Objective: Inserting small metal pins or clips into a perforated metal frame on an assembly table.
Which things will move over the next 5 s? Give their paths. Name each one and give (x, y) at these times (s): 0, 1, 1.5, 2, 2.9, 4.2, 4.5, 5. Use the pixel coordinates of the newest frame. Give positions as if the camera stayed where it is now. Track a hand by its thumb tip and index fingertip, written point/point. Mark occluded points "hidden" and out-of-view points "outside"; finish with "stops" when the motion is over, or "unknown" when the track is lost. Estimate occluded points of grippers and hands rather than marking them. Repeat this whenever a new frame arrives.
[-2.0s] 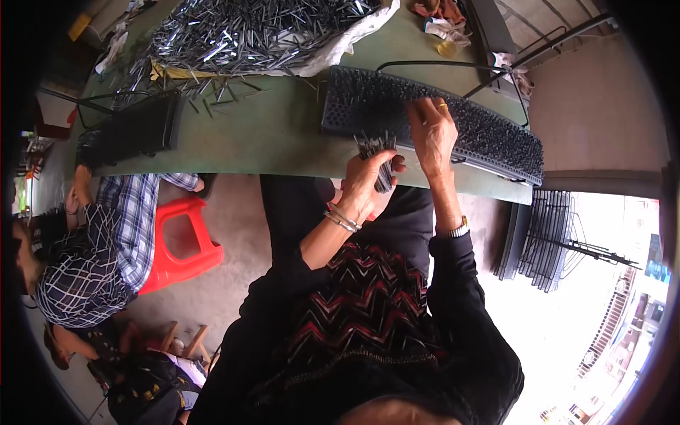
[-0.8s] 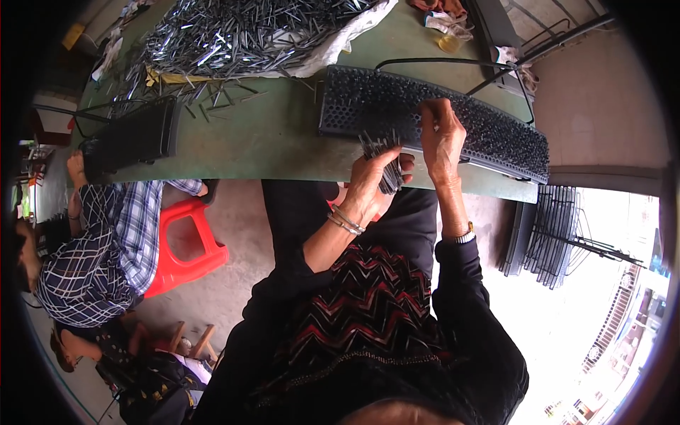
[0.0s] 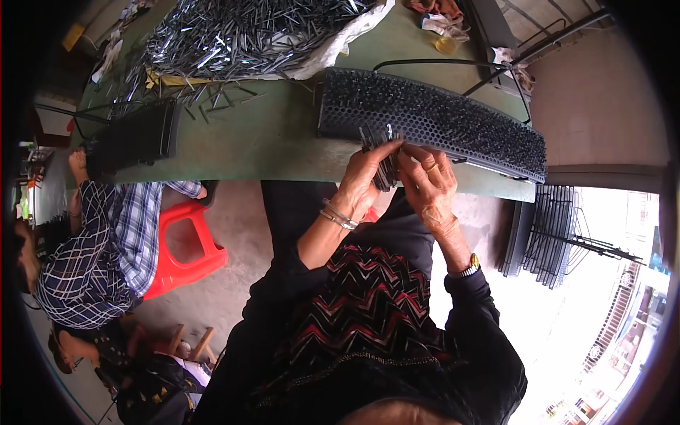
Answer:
bundle of metal pins: (382, 158) (384, 169) (383, 170) (380, 169) (370, 170) (384, 166) (390, 167) (391, 165)
left hand: (393, 139)/(398, 141) (404, 160)/(406, 162) (400, 158)/(402, 161) (387, 150)/(396, 151) (379, 151)/(386, 153) (398, 158)/(404, 160) (407, 161)/(411, 163) (406, 153)/(408, 155)
right hand: (409, 166)/(404, 154) (411, 147)/(412, 151) (415, 146)/(415, 148) (433, 110)/(433, 108) (420, 111)/(420, 105) (407, 150)/(406, 157) (415, 154)/(414, 157) (446, 115)/(445, 112)

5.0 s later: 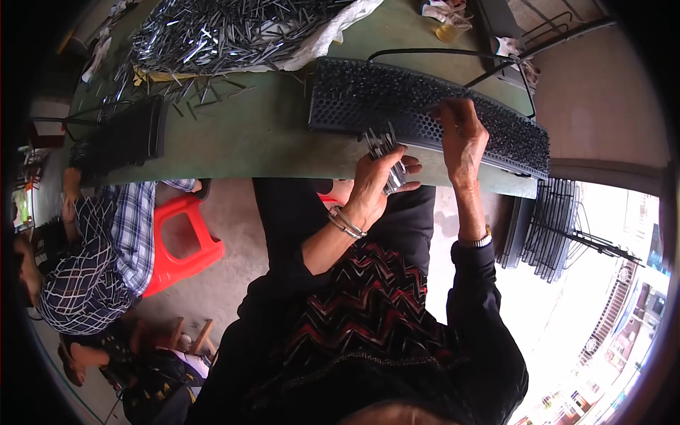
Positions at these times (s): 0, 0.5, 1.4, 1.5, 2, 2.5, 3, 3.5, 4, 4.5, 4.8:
left hand: (403, 148)/(405, 149) (401, 149)/(403, 154) (404, 155)/(404, 161) (408, 158)/(407, 163) (407, 156)/(408, 160) (406, 156)/(406, 158) (408, 157)/(409, 156) (411, 155)/(410, 156) (411, 158)/(410, 162) stops
right hand: (446, 108)/(445, 105) (438, 107)/(437, 103) (420, 131)/(420, 124) (418, 140)/(415, 136) (449, 105)/(451, 103) (441, 105)/(442, 102) (420, 146)/(419, 143) (461, 111)/(463, 110) (455, 110)/(457, 108) (454, 110)/(457, 109) (443, 113)/(447, 110)

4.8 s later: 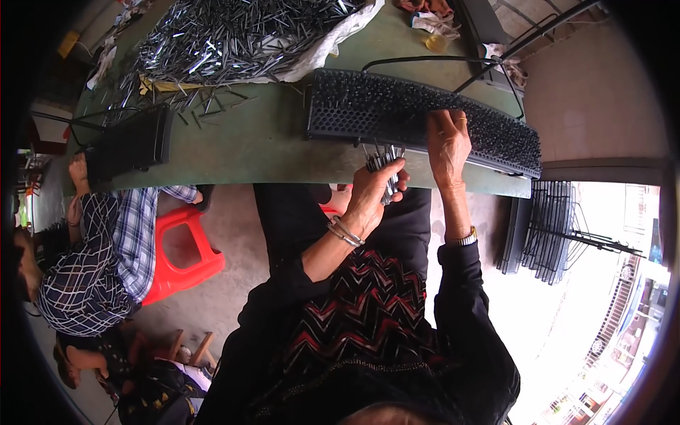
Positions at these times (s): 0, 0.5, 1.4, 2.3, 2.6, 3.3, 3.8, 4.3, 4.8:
bundle of metal pins: (386, 171) (385, 168) (388, 169) (391, 158) (392, 163) (393, 163) (388, 164) (390, 167) (393, 173)
left hand: (402, 161)/(402, 166) (403, 158)/(403, 160) (404, 157)/(405, 159) (405, 144)/(405, 146) (409, 157)/(412, 161) (412, 158)/(414, 160) (399, 151)/(402, 153) (403, 153)/(405, 156) (408, 161)/(413, 165)
right hand: (433, 117)/(437, 115) (424, 147)/(423, 147) (421, 143)/(422, 141) (413, 171)/(413, 158) (429, 150)/(427, 150) (441, 145)/(439, 149) (448, 125)/(449, 123) (444, 125)/(445, 122) (420, 158)/(418, 160)

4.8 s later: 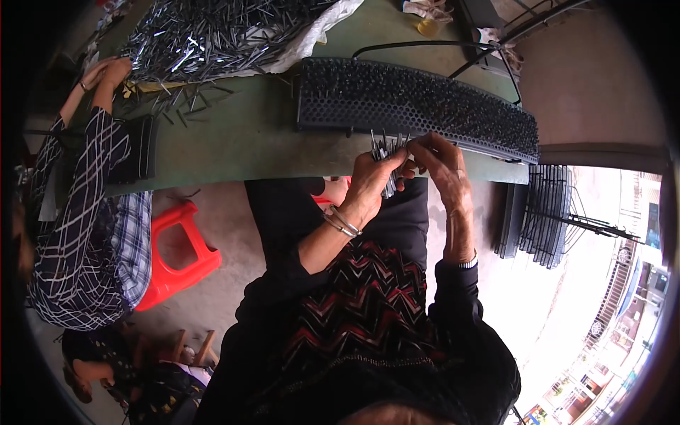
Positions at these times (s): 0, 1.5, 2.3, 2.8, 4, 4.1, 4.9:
bundle of metal pins: (388, 163) (395, 166) (393, 165) (395, 168) (393, 173) stops
left hand: (403, 149)/(408, 153) (414, 149)/(417, 153) (413, 160)/(414, 164) stops
right hand: (416, 146)/(413, 147) (444, 144)/(444, 135) (425, 151)/(423, 155) (427, 156)/(424, 159) (443, 128)/(446, 124) (443, 129)/(446, 124) (464, 142)/(464, 141)

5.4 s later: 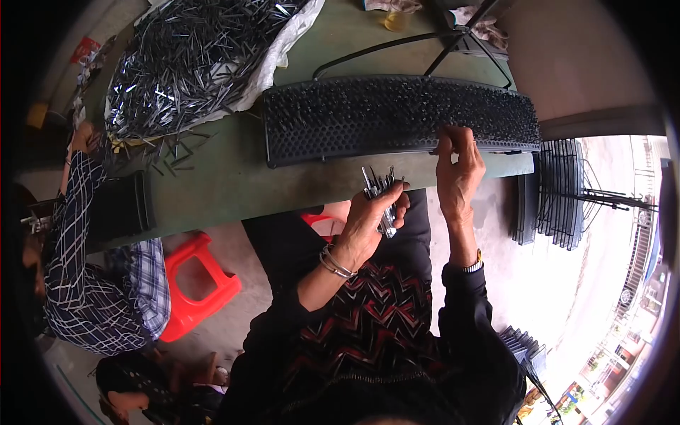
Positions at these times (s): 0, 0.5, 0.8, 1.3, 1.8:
bundle of metal pins: (382, 200) (380, 194) (381, 195) (385, 199) (366, 189)
left hand: (400, 185)/(406, 188) (397, 178)/(404, 183) (398, 181)/(403, 187) (404, 182)/(411, 188) (376, 164)/(383, 169)
right hand: (447, 136)/(445, 132) (440, 140)/(439, 134) (434, 146)/(433, 138) (422, 181)/(418, 182) (426, 117)/(422, 115)

